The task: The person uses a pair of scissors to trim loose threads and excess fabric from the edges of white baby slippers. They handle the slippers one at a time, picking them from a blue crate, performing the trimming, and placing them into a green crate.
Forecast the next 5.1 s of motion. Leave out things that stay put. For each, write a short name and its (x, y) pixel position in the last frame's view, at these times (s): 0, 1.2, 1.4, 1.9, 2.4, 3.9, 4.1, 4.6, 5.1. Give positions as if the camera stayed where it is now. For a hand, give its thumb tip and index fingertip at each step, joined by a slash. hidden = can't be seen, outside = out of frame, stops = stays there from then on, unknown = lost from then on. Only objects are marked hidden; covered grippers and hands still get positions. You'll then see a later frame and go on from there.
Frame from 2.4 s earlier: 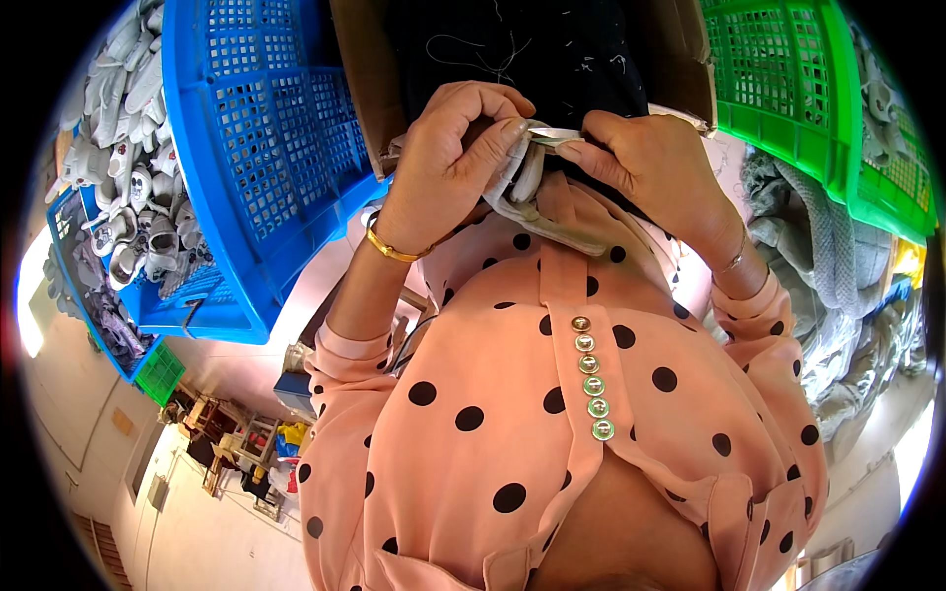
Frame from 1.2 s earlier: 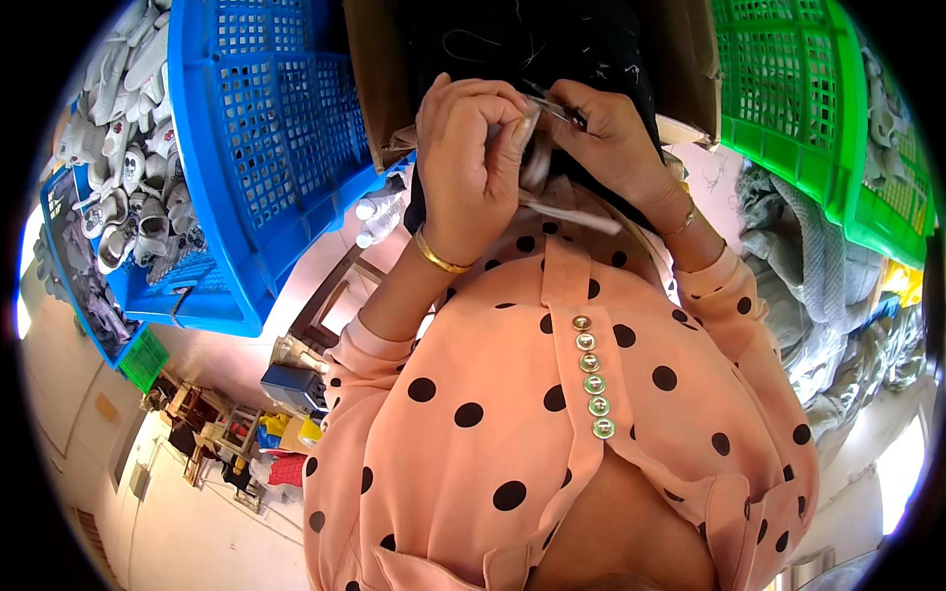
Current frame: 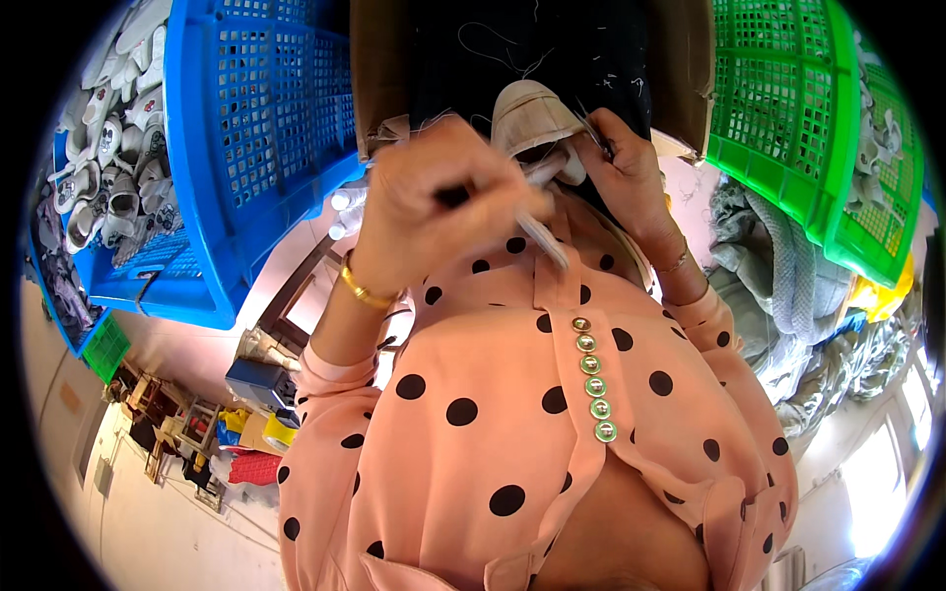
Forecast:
white baby slipper: (538, 136) (549, 144) (551, 145) (542, 143) (526, 154) (535, 136) (534, 139) (547, 127) (557, 169)
small thread-snipping scissors: (597, 139) (595, 149) (588, 145) (586, 140) (562, 158) (578, 129) (571, 127) (578, 72) (608, 125)
left hand: (534, 216)/(523, 199) (540, 129)/(528, 124) (549, 147)/(549, 147) (535, 150)/(531, 135) (526, 152)/(518, 162) (513, 123)/(518, 119) (516, 124)/(519, 122) (547, 186)/(543, 207) (520, 160)/(518, 132)
right hand: (570, 142)/(582, 138) (574, 156)/(582, 140) (572, 151)/(581, 140) (564, 149)/(573, 138) (552, 165)/(560, 148) (572, 150)/(624, 133) (567, 148)/(619, 133) (557, 91)/(570, 67) (584, 139)/(578, 101)

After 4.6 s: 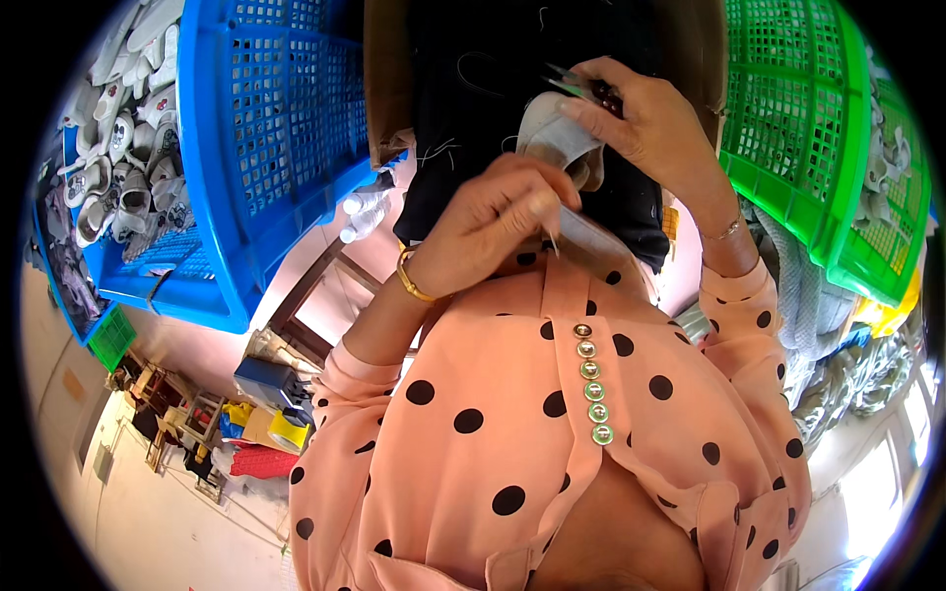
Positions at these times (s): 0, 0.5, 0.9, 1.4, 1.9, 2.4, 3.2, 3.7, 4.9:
white baby slipper: (559, 148) (567, 187) (564, 202) (570, 200) (573, 201) (564, 202) (580, 207) (606, 207) (569, 198)
small thread-snipping scissors: (591, 92) (619, 145) (613, 150) (616, 158) (615, 155) (616, 156) (630, 174) (635, 180) (657, 205)
left hand: (557, 208)/(553, 227) (532, 177)/(530, 150) (522, 146)/(529, 156) (551, 185)/(548, 160) (547, 173)/(544, 172) (518, 188)/(523, 173) (584, 163)/(560, 191) (609, 150)/(586, 183) (550, 175)/(554, 160)
right hand: (570, 111)/(583, 85) (595, 159)/(591, 120) (581, 164)/(591, 137) (585, 169)/(597, 143) (579, 168)/(594, 140) (582, 170)/(598, 141) (597, 182)/(617, 151) (631, 191)/(669, 186) (621, 218)/(655, 187)

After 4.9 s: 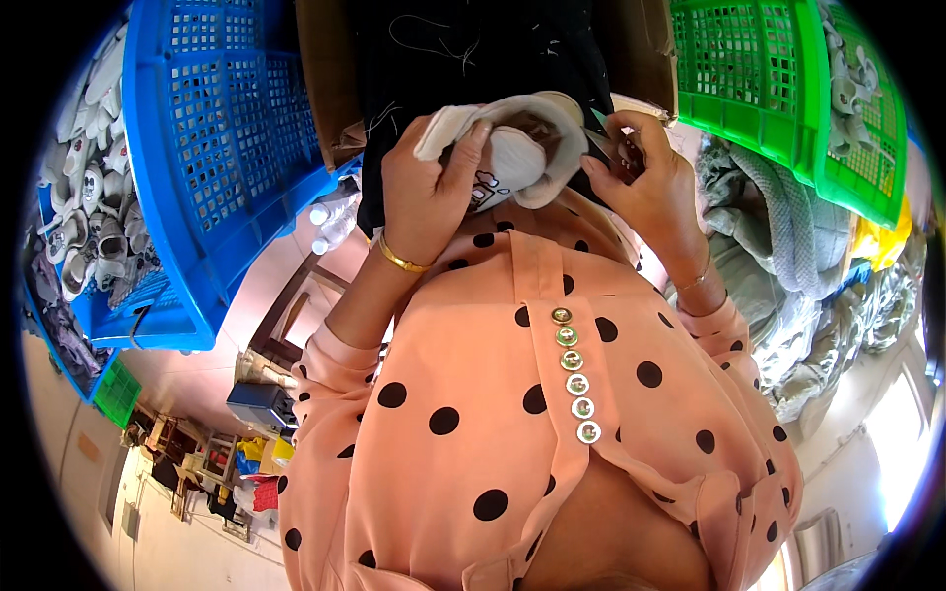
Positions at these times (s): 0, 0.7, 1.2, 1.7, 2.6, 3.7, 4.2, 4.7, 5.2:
white baby slipper: (514, 151) (545, 147) (494, 148) (503, 161) (499, 217) (493, 218) (494, 211) (485, 202) (485, 204)
small thread-snipping scissors: (615, 145) (595, 128) (575, 101) (575, 101) (589, 115) (582, 163) (624, 97) (583, 154) (574, 153)
left hand: (488, 131)/(491, 116) (503, 135)/(486, 90) (504, 102)/(520, 79) (494, 104)/(526, 76) (503, 174)/(503, 166) (502, 159)/(502, 152) (501, 155)/(505, 147) (491, 143)/(495, 136) (497, 144)/(499, 139)
right hand: (579, 166)/(608, 126) (577, 135)/(593, 132) (559, 101)/(574, 105) (556, 111)/(563, 86) (558, 136)/(549, 153) (571, 177)/(625, 151) (640, 82)/(607, 141) (579, 172)/(640, 162) (574, 168)/(637, 165)

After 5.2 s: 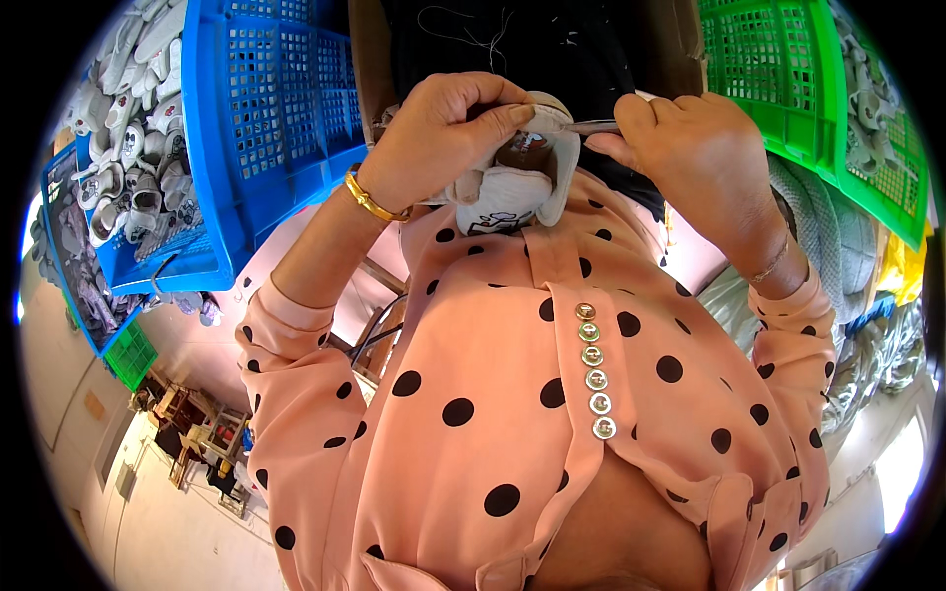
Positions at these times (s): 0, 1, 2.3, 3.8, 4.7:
white baby slipper: (514, 171) (519, 171) (523, 168) (521, 143) (515, 183)
small thread-snipping scissors: (600, 127) (599, 117) (616, 127) (604, 96) (588, 124)
left hand: (529, 115)/(531, 114) (531, 116)/(535, 114) (533, 109)/(532, 109) (470, 123)/(462, 97) (515, 130)/(517, 143)
right hand: (600, 142)/(659, 141) (599, 138)/(649, 119) (579, 171)/(598, 89) (584, 109)/(594, 104) (563, 156)/(597, 124)

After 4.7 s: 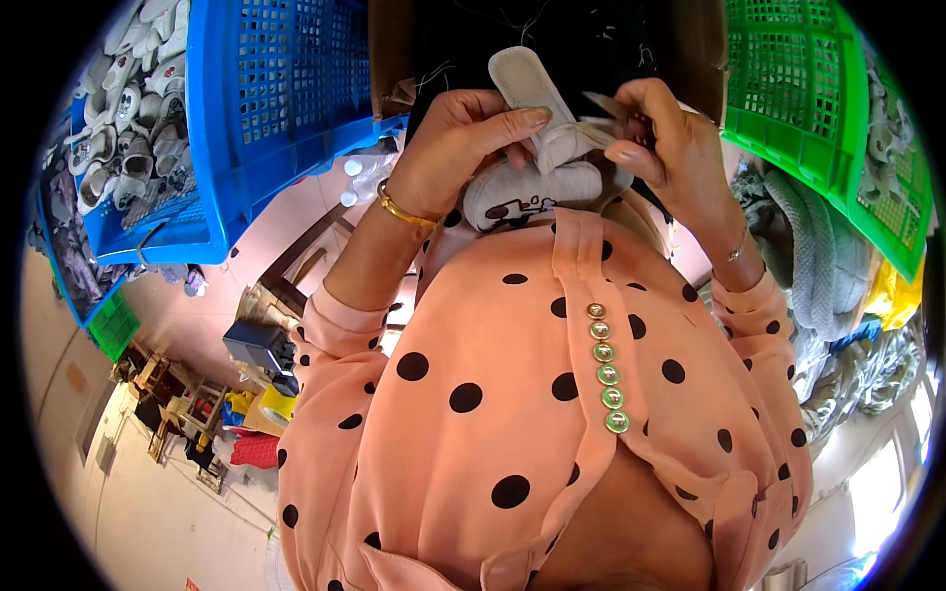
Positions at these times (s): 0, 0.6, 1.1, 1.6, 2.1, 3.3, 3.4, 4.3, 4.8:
white baby slipper: (538, 171) (537, 179) (534, 181) (555, 175) (560, 154) (586, 7) (605, 1) (604, 108) (539, 178)
small thread-snipping scissors: (621, 121) (584, 141) (577, 138) (599, 91) (612, 81) (646, 1) (723, 24) outside (614, 66)
left hand: (545, 117)/(543, 130) (540, 118)/(542, 131) (539, 117)/(543, 131) (559, 114)/(555, 135) (522, 107)/(535, 101) (595, 60)/(598, 31) (606, 56)/(607, 16) (605, 48)/(600, 23) (539, 95)/(535, 123)
right hand: (593, 150)/(628, 122) (573, 165)/(630, 149) (574, 160)/(629, 144) (588, 108)/(600, 116) (582, 95)/(587, 121) (571, 19)/outside outside outside (604, 87)/(622, 67)

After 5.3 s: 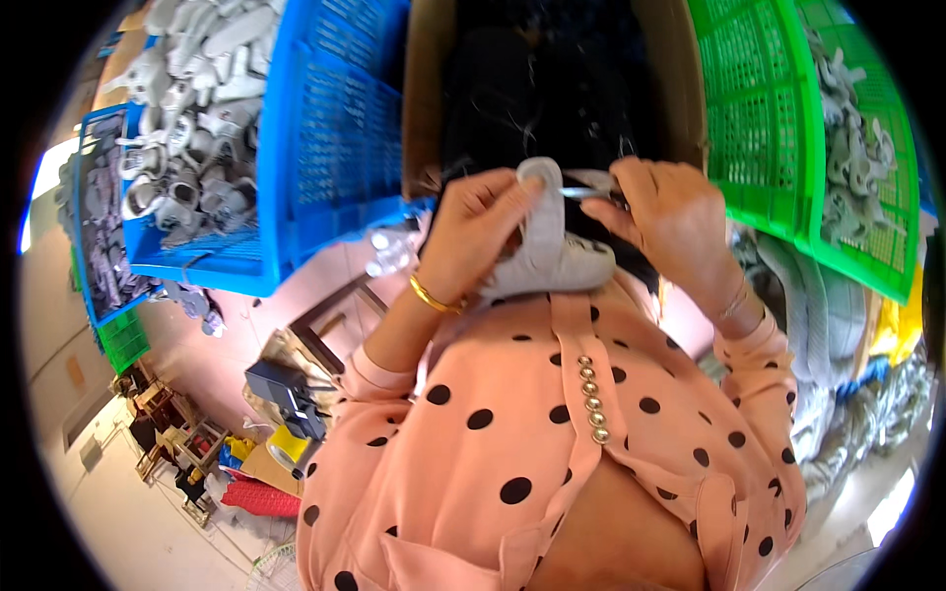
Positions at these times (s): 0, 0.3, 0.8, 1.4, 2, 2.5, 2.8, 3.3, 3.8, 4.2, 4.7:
white baby slipper: (544, 251) (545, 255) (545, 263) (550, 269) stops
small thread-snipping scissors: (597, 192) (600, 190) (594, 196) (598, 205) (594, 210) (601, 205) (598, 207) (595, 212) (598, 211) (597, 215) (604, 218)
left hand: (539, 181)/(541, 213) (537, 185)/(544, 206) (536, 194)/(545, 217) (540, 204)/(544, 233) (539, 209)/(547, 234) (541, 211)/(547, 235) stops
right hand: (596, 205)/(629, 183) (596, 210)/(633, 189) (587, 214)/(625, 195) (596, 225)/(640, 212) (583, 226)/(629, 224) (593, 224)/(639, 218) (598, 229)/(635, 210) (592, 230)/(640, 217) (596, 233)/(645, 217) (596, 235)/(647, 219) (604, 241)/(650, 224)

